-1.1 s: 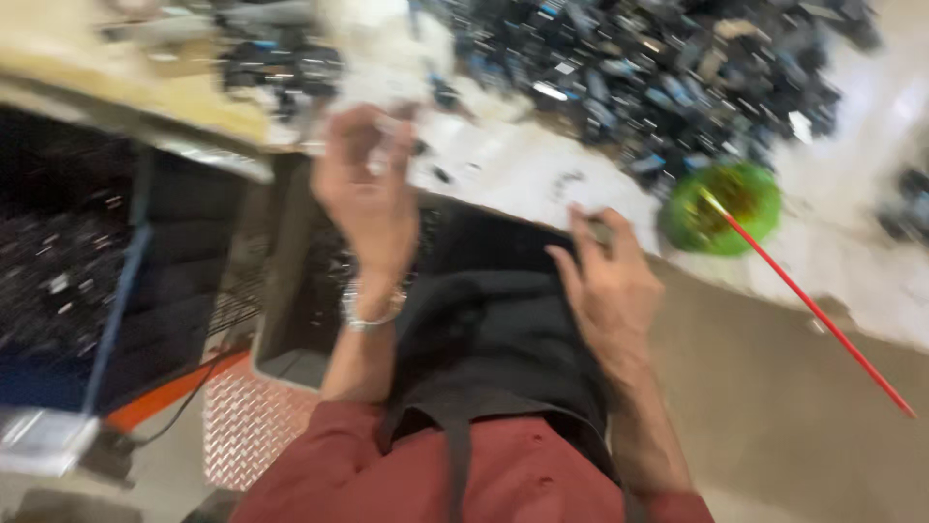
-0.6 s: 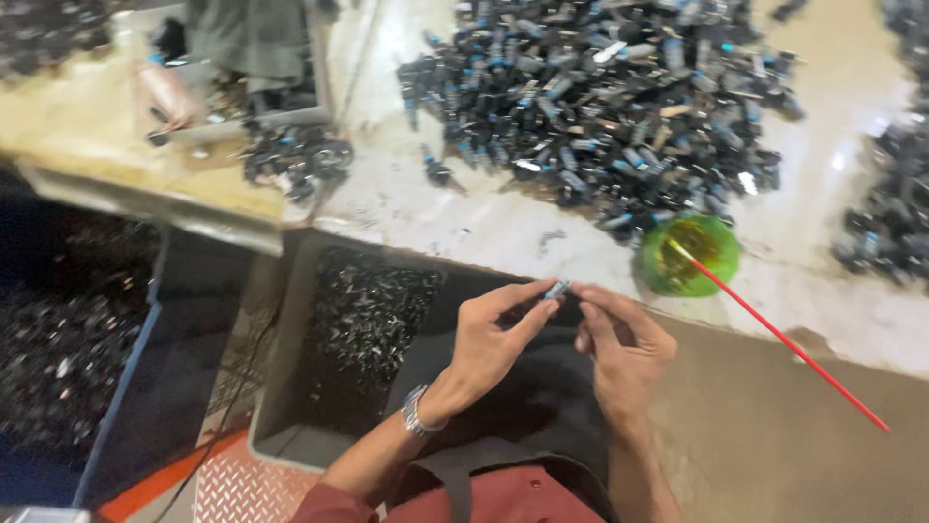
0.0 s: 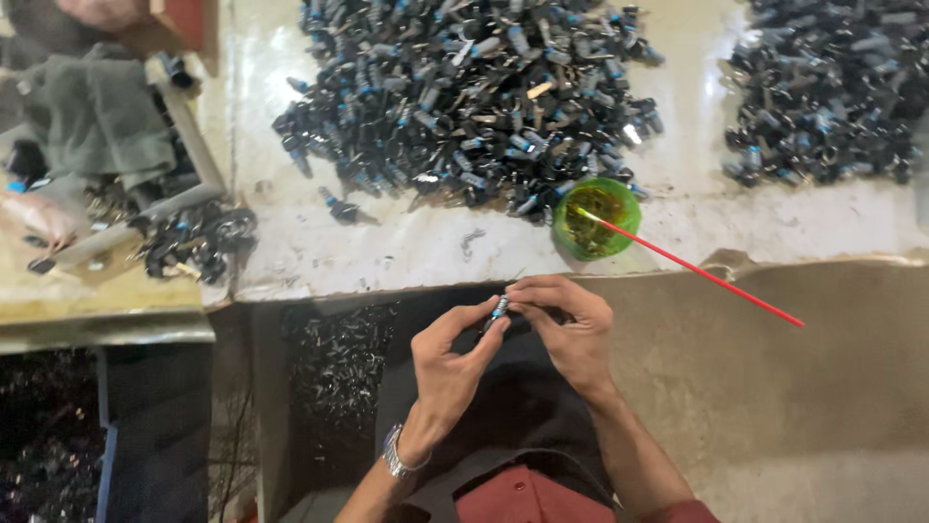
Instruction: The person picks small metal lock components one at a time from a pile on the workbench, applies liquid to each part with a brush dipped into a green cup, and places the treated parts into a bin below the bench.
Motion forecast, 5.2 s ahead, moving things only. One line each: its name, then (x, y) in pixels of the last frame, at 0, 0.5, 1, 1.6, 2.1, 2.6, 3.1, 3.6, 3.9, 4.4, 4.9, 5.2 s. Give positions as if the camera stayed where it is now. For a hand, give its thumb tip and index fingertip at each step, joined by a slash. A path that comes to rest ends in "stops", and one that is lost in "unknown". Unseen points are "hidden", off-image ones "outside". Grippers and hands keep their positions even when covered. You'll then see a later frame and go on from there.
red-handled paintbrush: (688, 267) (688, 267) (709, 283) (657, 289) (682, 263) (682, 263) (682, 263) (682, 263) (682, 263) (682, 263) (682, 263) (709, 276)
metal lock cylinder with blue band and black key: (340, 208) (340, 208) (340, 208) (340, 208) (340, 208) (320, 234) (402, 288) (439, 291) (492, 297) (506, 306) stops
left hand: (503, 322)/(494, 297) (496, 330)/(493, 304) (486, 305)/(478, 278) (492, 307)/(477, 281) (354, 250)/(349, 216) (337, 242)/(310, 229) (428, 291)/(407, 262) (457, 298)/(434, 270) (490, 312)/(491, 276) (492, 308)/(496, 315) (496, 312)/(501, 314) (490, 302)/(500, 309)
right hand: (519, 305)/(518, 294) (513, 317)/(520, 306) (726, 287)/(705, 278) (714, 297)/(685, 295) (637, 265)/(658, 288) (479, 300)/(476, 251) (513, 263)/(499, 250) (508, 261)/(502, 251) (513, 296)/(513, 284) (522, 301)/(529, 293) (597, 283)/(605, 279) (736, 281)/(704, 275)

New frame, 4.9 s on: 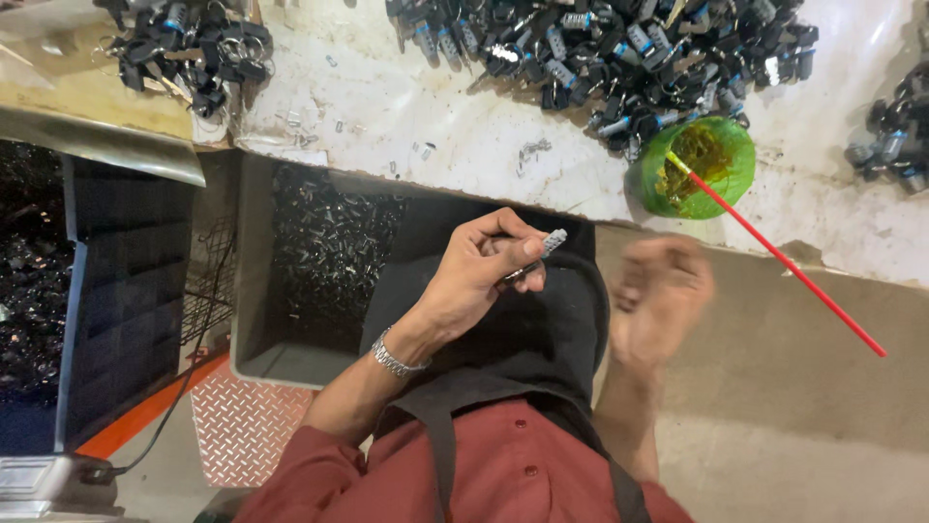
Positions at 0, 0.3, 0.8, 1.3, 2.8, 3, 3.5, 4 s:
red-handled paintbrush: (774, 253) (799, 276) (693, 267) (764, 225) (793, 248) (793, 248) (793, 248) (748, 273)
left hand: (533, 243)/(536, 245) (530, 230)/(536, 239) (538, 219)/(552, 225) (359, 209)/(352, 204) (542, 261)/(546, 238) (551, 264)/(552, 239) (548, 266)/(544, 239) (549, 242)/(541, 212)
right hand: (654, 241)/(662, 238) (819, 287)/(779, 267) (747, 281)/(713, 273) (764, 238)/(755, 229) (572, 247)/(585, 241) (576, 248)/(590, 241) (666, 242)/(682, 246) (790, 292)/(768, 276)

